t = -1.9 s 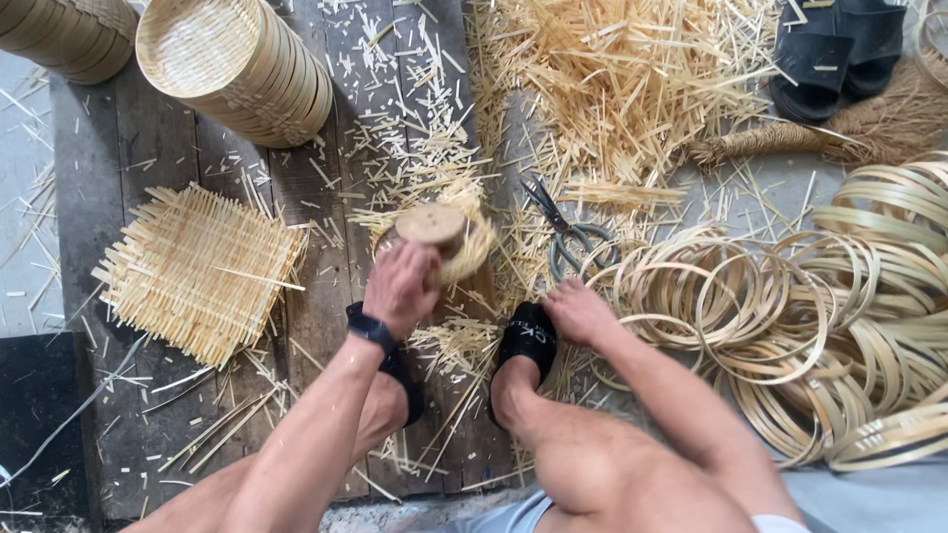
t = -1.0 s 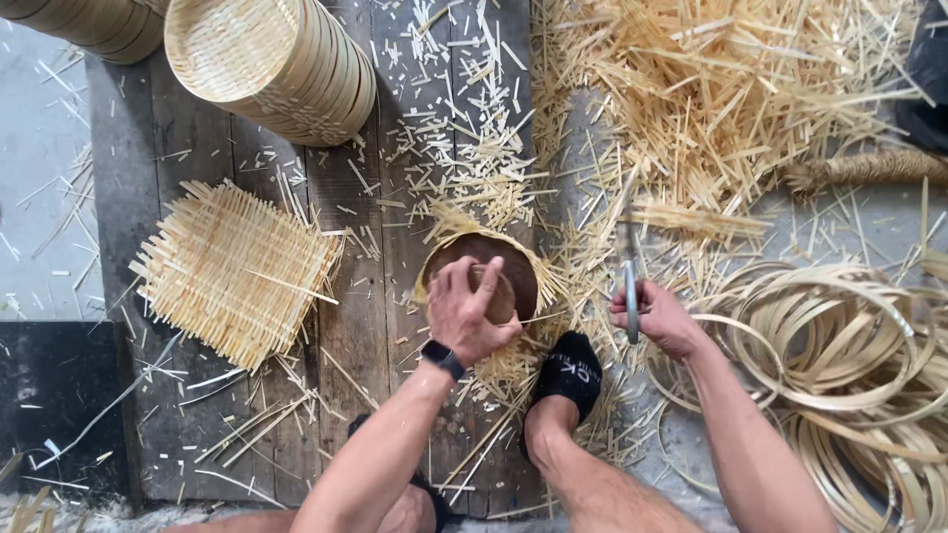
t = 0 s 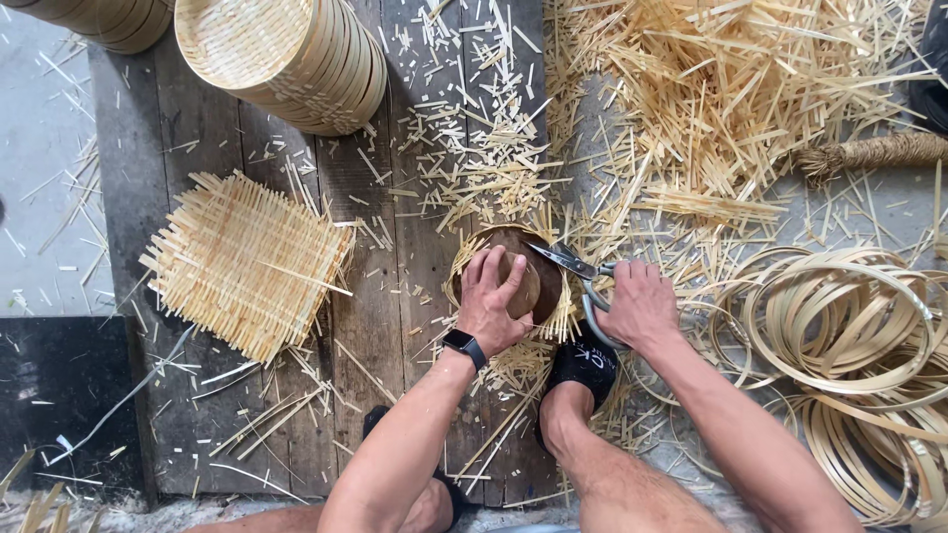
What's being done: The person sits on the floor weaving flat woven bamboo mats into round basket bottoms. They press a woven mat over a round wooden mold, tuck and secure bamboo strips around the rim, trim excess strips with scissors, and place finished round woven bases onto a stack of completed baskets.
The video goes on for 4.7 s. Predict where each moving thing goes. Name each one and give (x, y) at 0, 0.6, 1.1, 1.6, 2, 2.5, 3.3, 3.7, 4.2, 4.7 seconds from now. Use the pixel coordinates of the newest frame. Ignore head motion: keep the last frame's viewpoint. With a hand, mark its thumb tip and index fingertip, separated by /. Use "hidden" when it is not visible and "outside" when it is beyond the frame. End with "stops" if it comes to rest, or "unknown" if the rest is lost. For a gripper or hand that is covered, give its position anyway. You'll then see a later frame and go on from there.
large metal scissors: (587, 275) (593, 260) (586, 255) (576, 258) (580, 260) (590, 259) (580, 258) (576, 260) (587, 250) (579, 258)
left hand: (526, 316)/(525, 256) (526, 308)/(493, 243) (517, 310)/(508, 246) (487, 305)/(529, 261) (520, 304)/(488, 239) (531, 308)/(494, 242) (525, 304)/(487, 241) (515, 320)/(506, 249) (528, 313)/(508, 246) (517, 316)/(503, 246)
right hand: (600, 300)/(628, 279) (615, 267)/(628, 263) (597, 271)/(623, 256) (601, 266)/(618, 261) (601, 272)/(619, 256) (610, 264)/(626, 259) (603, 260)/(617, 258) (596, 267)/(613, 259) (595, 271)/(624, 258) (600, 270)/(622, 260)

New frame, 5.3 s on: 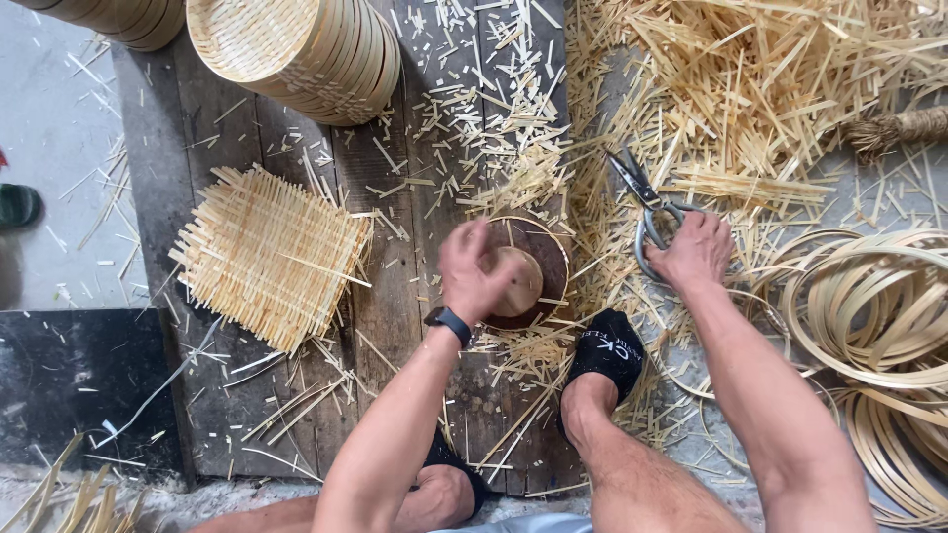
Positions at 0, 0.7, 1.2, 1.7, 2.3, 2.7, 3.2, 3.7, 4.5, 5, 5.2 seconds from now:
round wooden mold with knob: (515, 272) (529, 291) (526, 285) (523, 273) (555, 271) (596, 301) (582, 325) (588, 328) (531, 259) (513, 269) (513, 269)
round woven bamboo basket: (515, 269) (532, 279) (527, 284) (523, 272) (548, 247) (477, 255) (491, 194) outside (242, 35) stops
square woven bamboo mat: (273, 258) (273, 258) (273, 258) (273, 258) (273, 258) (273, 258) (273, 258) (273, 258) (273, 258) (247, 250) (369, 230)
left hand: (515, 260)/(485, 213) (506, 228)/(497, 220) (480, 284)/(474, 283) (500, 306)/(502, 301) (529, 265)/(531, 243) (437, 214)/(424, 212) (478, 255)/(495, 244) (297, 72)/(306, 66) (358, 201)/(313, 153) (314, 261)/(313, 263) (401, 267)/(406, 250)
right hand: (640, 251)/(689, 222) (574, 272)/(585, 266) (577, 289)/(578, 290) (566, 299)/(568, 304) (547, 284)/(555, 260) (632, 320)/(604, 304) (624, 335)/(596, 324) (626, 338)/(600, 320) (560, 279)/(555, 260) (565, 305)/(558, 319) (593, 275)/(570, 283)

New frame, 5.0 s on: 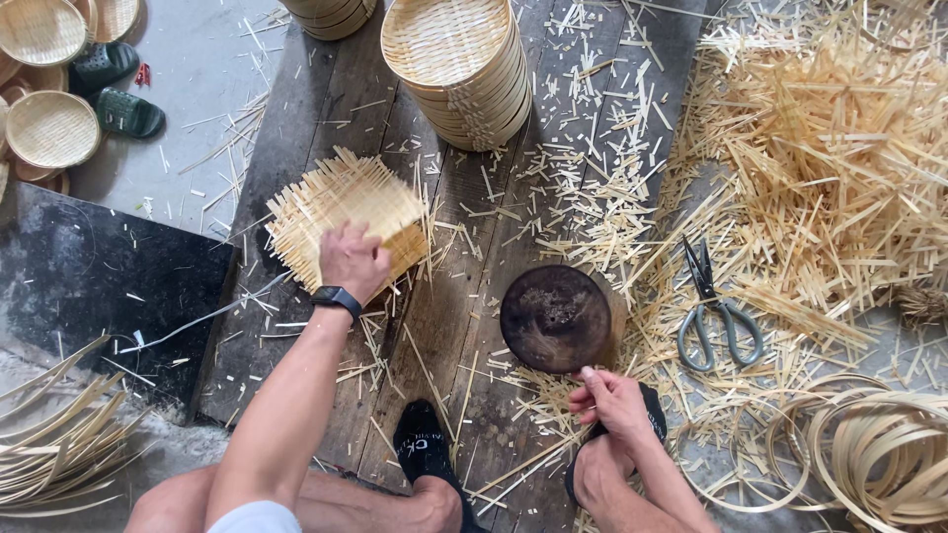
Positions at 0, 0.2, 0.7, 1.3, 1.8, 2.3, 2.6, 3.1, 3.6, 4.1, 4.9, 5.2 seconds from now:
square woven bamboo mat: (345, 219) (469, 236) (553, 318) (554, 310) stops
left hand: (380, 251)/(378, 252) (462, 280)/(471, 268) (498, 315)/(462, 284) (560, 324)/(588, 314) (563, 320)/(611, 312) (556, 321)/(605, 312) (561, 321)/(608, 309) (572, 315)/(608, 308) (572, 316)/(608, 309) (550, 324)/(596, 310) (484, 311)/(464, 291) (485, 305)/(448, 280)
right hand: (588, 369)/(576, 381) (629, 347)/(603, 348) (596, 345)/(604, 335) (591, 369)/(608, 363) (581, 379)/(597, 366) (575, 376)/(593, 363) (576, 377)/(593, 364) (574, 375)/(588, 364) (578, 377)/(592, 362) (585, 365)/(601, 360) (588, 335)/(595, 332) (593, 334)/(602, 332)

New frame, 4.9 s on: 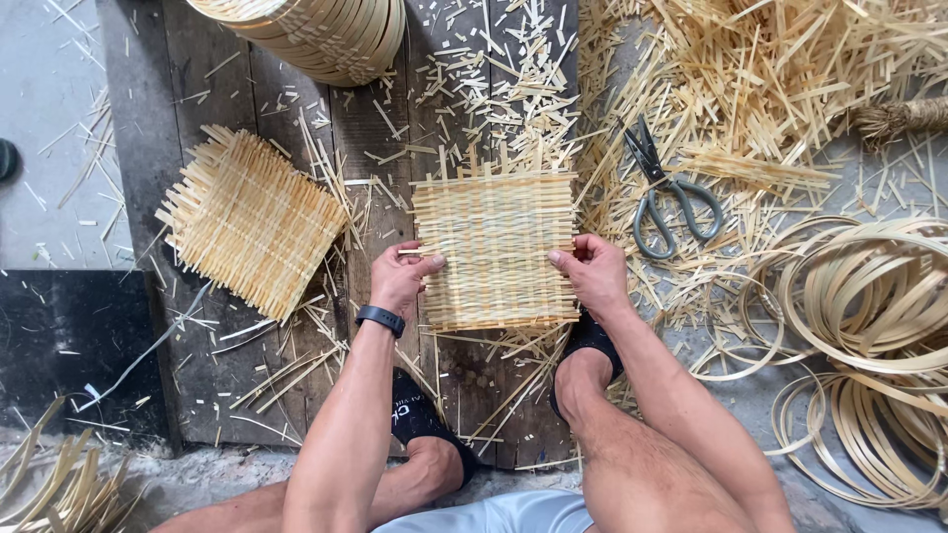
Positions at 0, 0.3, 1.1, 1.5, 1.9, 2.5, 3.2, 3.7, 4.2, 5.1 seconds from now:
thin bamboo hoop: (723, 326) (723, 326) (723, 326) (706, 321) (726, 268) (566, 464) (483, 427) (481, 378) (498, 254) (495, 252)
left hand: (440, 259)/(416, 243) (438, 252)/(392, 238) (476, 310)/(475, 313) (459, 316)/(457, 323) (535, 271)/(555, 276) (494, 208)/(504, 225) (428, 192)/(430, 235) (410, 204)/(425, 236) (449, 224)/(445, 218) (446, 230)/(440, 223)
right hand: (550, 253)/(557, 247) (555, 250)/(563, 246) (534, 244)/(549, 232) (727, 293)/(744, 278) (717, 300)/(724, 288) (664, 192)/(655, 240) (635, 199)/(601, 234) (622, 201)/(589, 211) (571, 215)/(575, 205) (564, 220)/(567, 213)

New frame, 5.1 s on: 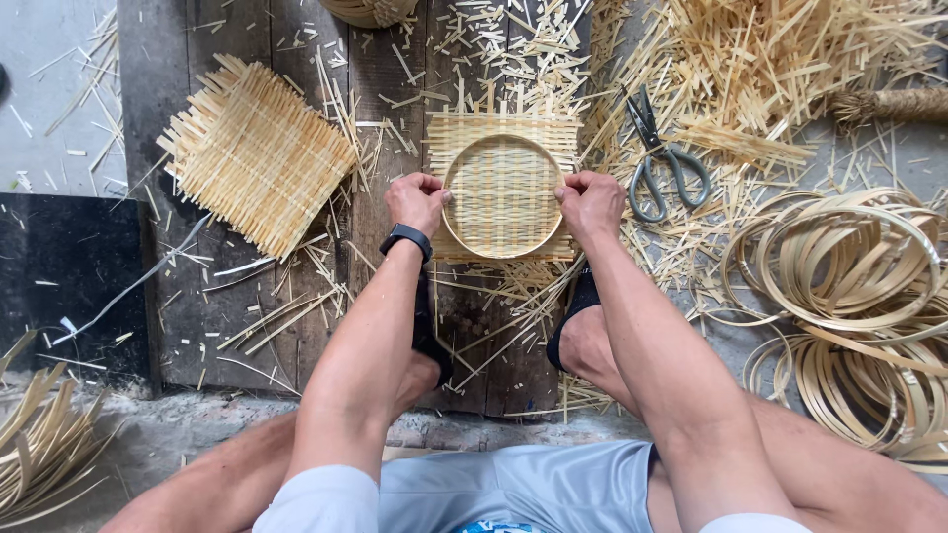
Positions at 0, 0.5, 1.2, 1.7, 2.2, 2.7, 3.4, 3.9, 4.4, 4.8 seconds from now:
large metal scissors: (658, 151) (658, 151) (658, 151) (658, 151) (658, 151) (658, 151) (646, 189) (618, 228) (602, 207) (612, 194)
square woven bamboo mat: (502, 185) (502, 185) (508, 189) (506, 179) (509, 195) (539, 167) (516, 191) (520, 194) stops
thin bamboo hoop: (502, 197) (507, 198) (516, 199) (514, 195) (512, 213) (538, 177) (512, 204) (516, 206) stops
left hand: (446, 192)/(440, 185) (456, 193)/(450, 183) (498, 158)/(494, 139) (512, 151)/(514, 142) (507, 151)/(506, 151) (524, 185)/(505, 174) (543, 226)/(503, 168) (542, 252)/(507, 178) (532, 253)/(515, 186) (533, 262)/(505, 185)
right hand: (561, 189)/(564, 183) (561, 192)/(567, 183) (484, 273)/(480, 194) (491, 254)/(500, 192) (538, 156)/(541, 189) (770, 186)/(783, 198) (637, 233)/(637, 221) (618, 256)/(644, 238) (615, 217)/(633, 207) (621, 212)/(642, 209)

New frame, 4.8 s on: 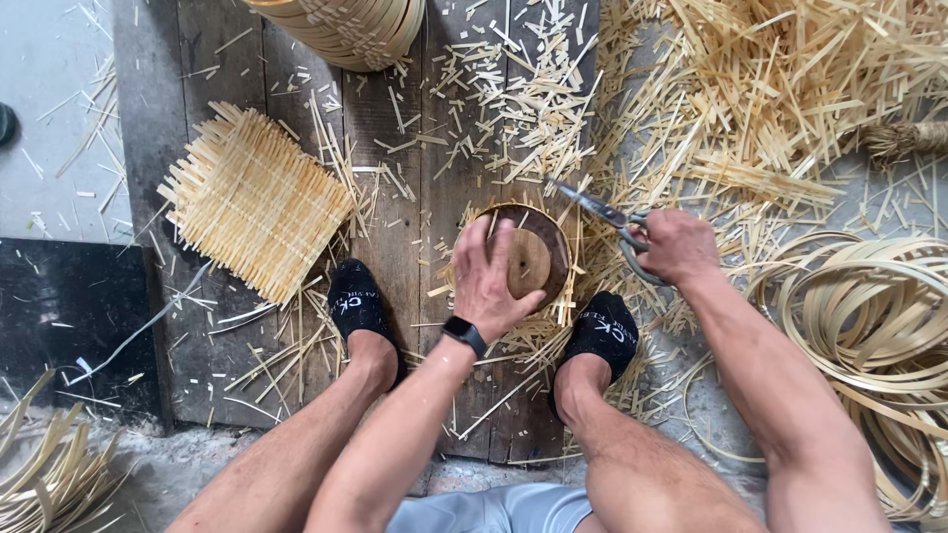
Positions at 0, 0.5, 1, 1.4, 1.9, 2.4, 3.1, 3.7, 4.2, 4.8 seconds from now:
large metal scissors: (622, 225) (608, 239) (607, 235) (603, 233) (594, 238) (595, 241) (658, 283) (635, 224) (620, 244) (603, 233)
left hand: (538, 298)/(507, 223) (547, 290)/(493, 230) (552, 290)/(521, 224) (531, 310)/(541, 240) (540, 300)/(523, 229) (516, 315)/(534, 245) (537, 298)/(504, 223) (534, 286)/(501, 211) (545, 288)/(518, 218) (540, 293)/(534, 222)
right hand: (633, 239)/(656, 237) (626, 247)/(645, 236) (624, 249)/(647, 233) (625, 245)/(645, 231) (615, 240)/(633, 225) (625, 233)/(632, 233) (637, 281)/(658, 290) (629, 246)/(656, 237) (633, 255)/(655, 244) (628, 253)/(646, 236)

